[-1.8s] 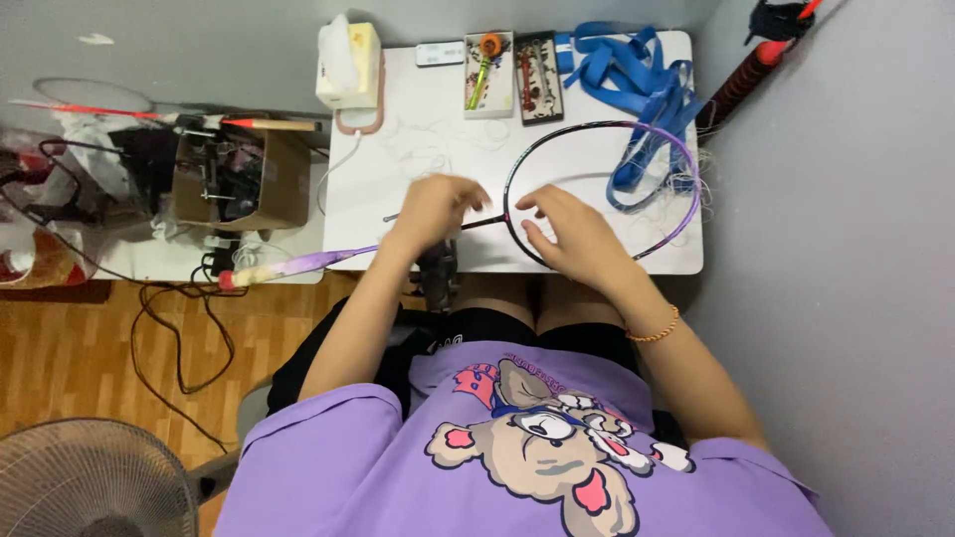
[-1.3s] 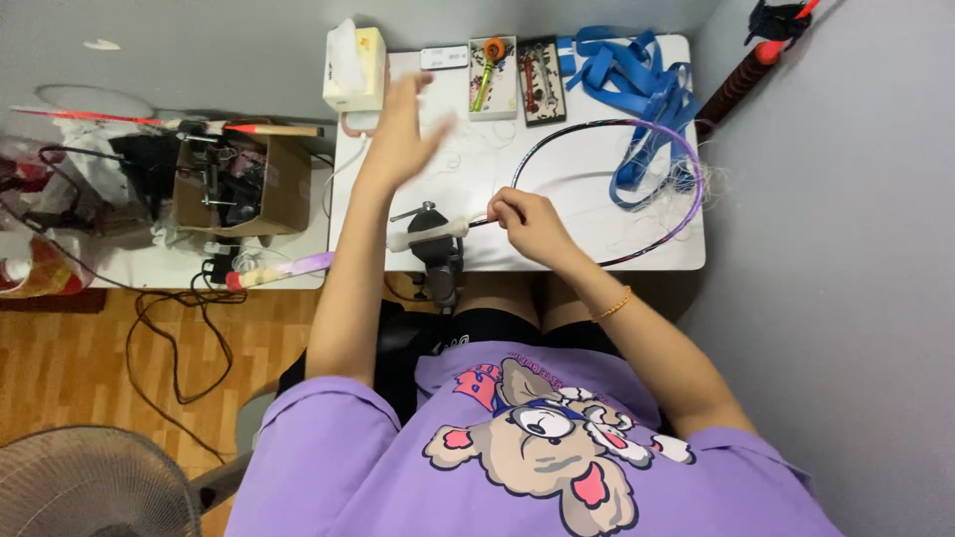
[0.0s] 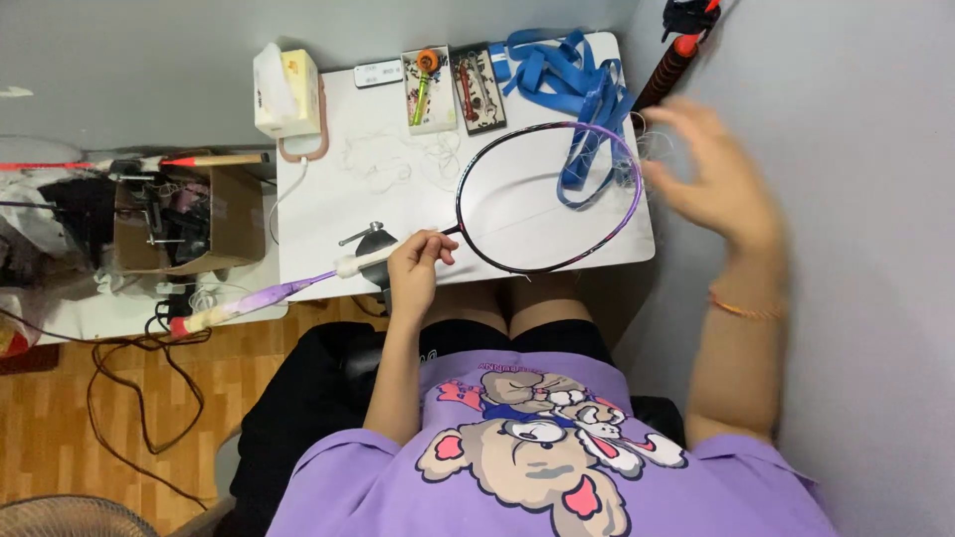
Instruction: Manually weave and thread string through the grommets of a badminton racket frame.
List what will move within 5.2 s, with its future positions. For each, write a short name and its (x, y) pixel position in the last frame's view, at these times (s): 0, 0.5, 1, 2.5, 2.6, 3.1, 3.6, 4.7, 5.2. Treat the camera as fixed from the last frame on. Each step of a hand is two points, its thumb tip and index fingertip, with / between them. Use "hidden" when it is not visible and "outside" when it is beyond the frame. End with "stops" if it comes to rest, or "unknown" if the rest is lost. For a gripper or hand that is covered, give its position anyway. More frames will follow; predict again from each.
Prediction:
white racket string: (651, 152) (665, 188) (657, 182) (665, 193) (664, 188) (676, 194) (669, 183) (643, 231) (647, 257)
left hand: (439, 235)/(451, 244) (442, 237)/(456, 245) (432, 238)/(446, 244) (645, 170)/(646, 166) (642, 162)/(642, 162) (651, 155)/(653, 143) (652, 153)/(658, 148) (439, 232)/(442, 225) (332, 223)/(334, 217)
right hand: (655, 167)/(664, 109) (687, 178)/(693, 175) (689, 205)/(699, 154) (680, 172)/(676, 180) (682, 176)/(679, 183) (725, 175)/(729, 171) (692, 183)/(697, 165) (661, 200)/(654, 220) (662, 225)/(651, 233)

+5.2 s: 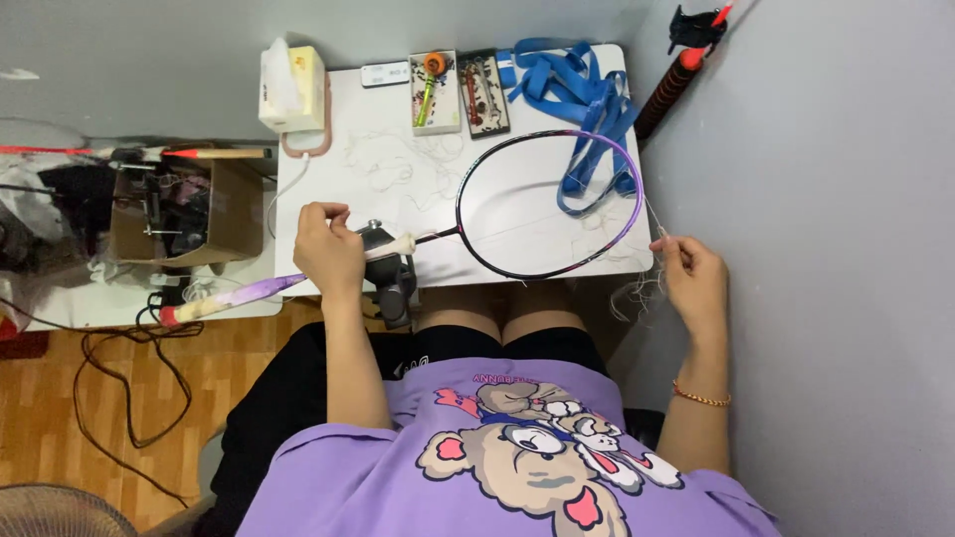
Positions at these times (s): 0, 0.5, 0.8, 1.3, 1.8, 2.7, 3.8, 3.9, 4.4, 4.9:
white racket string: (651, 268) (670, 289) (668, 280) (646, 253) (658, 245) (706, 269) (636, 276) (643, 275) (602, 228) (592, 243)
left hand: (340, 220)/(343, 214) (314, 221)/(313, 215) (281, 219)/(279, 216) (429, 248)/(438, 202) (425, 240)/(435, 233) (356, 193)/(324, 168) (606, 127)/(628, 131) (578, 111)/(607, 115) (583, 176)/(607, 175) (579, 212)/(597, 214)
right hand: (666, 239)/(654, 247) (694, 294)/(680, 303) (672, 281)/(668, 289) (661, 231)/(647, 246) (680, 215)/(667, 233) (836, 301)/(811, 305) (657, 313)/(676, 307) (661, 302)/(674, 294) (639, 257)/(659, 196) (774, 248)/(741, 266)

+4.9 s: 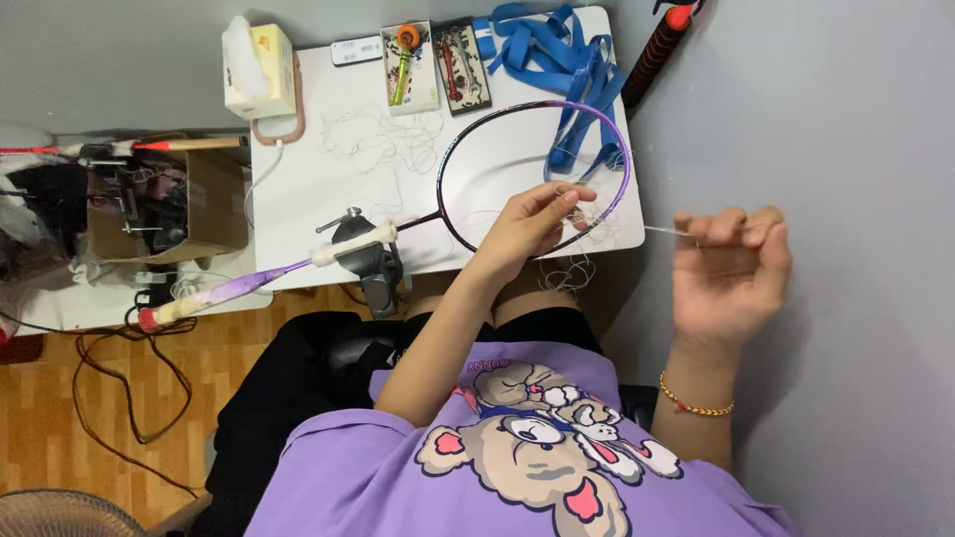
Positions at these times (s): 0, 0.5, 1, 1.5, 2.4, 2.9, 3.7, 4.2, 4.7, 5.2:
white racket string: (588, 230) (586, 244) (586, 254) (594, 243) (593, 249) (596, 257) (594, 255) (596, 257) (594, 260) (587, 263)
left hand: (573, 197)/(592, 198) (579, 229)/(583, 238) (587, 228)/(583, 254) (614, 262)/(626, 224) (600, 255)/(601, 248) (592, 244)/(602, 245) (593, 263)/(587, 249) (591, 260)/(592, 252) (592, 258)/(592, 248) (588, 246)/(590, 242)
right hand: (782, 229)/(747, 250) (783, 212)/(771, 222) (614, 256)/(639, 246) (635, 247)/(629, 245) (648, 238)/(647, 238) (646, 240)/(651, 239) (616, 245)/(621, 242) (618, 241)/(615, 244) (609, 242)/(615, 244) (608, 251)/(622, 227)

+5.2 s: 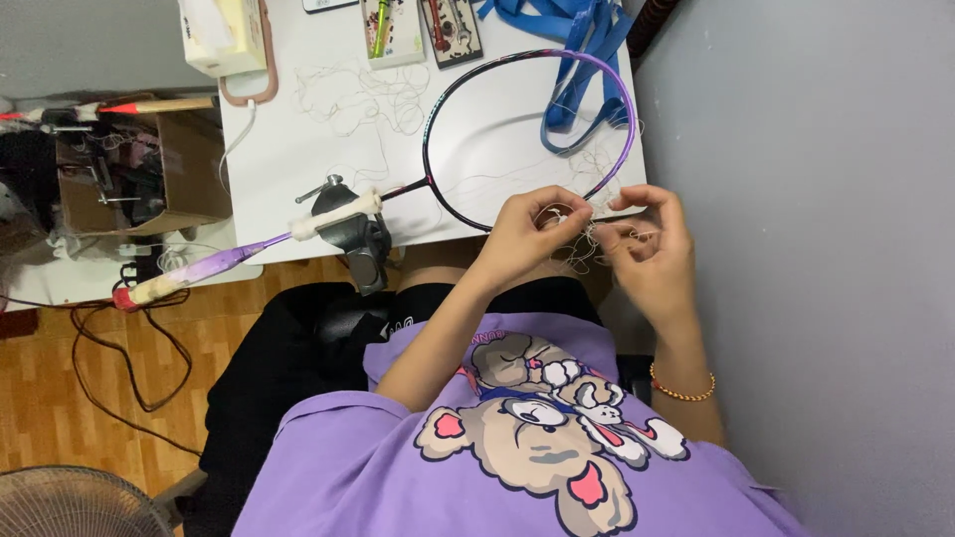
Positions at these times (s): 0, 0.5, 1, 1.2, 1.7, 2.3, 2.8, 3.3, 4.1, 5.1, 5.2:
white racket string: (585, 236) (575, 221) (576, 216) (578, 217) (576, 221) (583, 221) (577, 221) stops
left hand: (585, 217)/(587, 214) (556, 184)/(561, 182) (560, 188)/(559, 184) (565, 193)/(563, 189) (571, 202)/(570, 193) (580, 213)/(570, 210) (563, 200)/(563, 198) (571, 209)/(577, 197) (556, 197)/(563, 187) (544, 190)/(548, 186) (543, 192)/(547, 186)
right hand: (606, 223)/(622, 196) (606, 244)/(599, 233) (617, 231)/(616, 259) (628, 222)/(623, 247) (609, 224)/(595, 211) (587, 227)/(598, 204) (594, 218)/(598, 215) (600, 219)/(606, 215) (665, 206)/(667, 207) (725, 206)/(729, 211) (711, 206)/(717, 211)

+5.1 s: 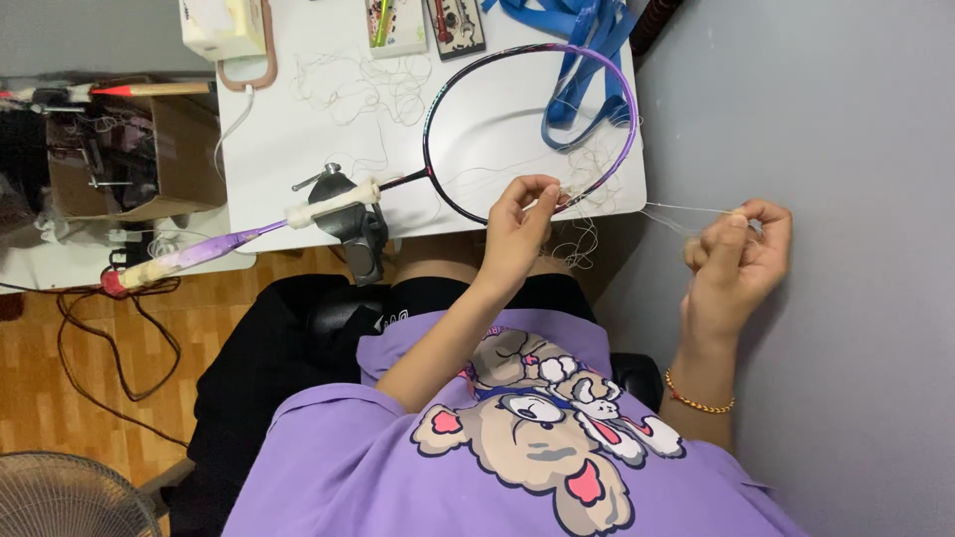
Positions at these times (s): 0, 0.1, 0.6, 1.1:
right hand: (734, 212)/(738, 216) (720, 210)/(725, 216) (611, 255)/(650, 212) (590, 214)/(594, 217)

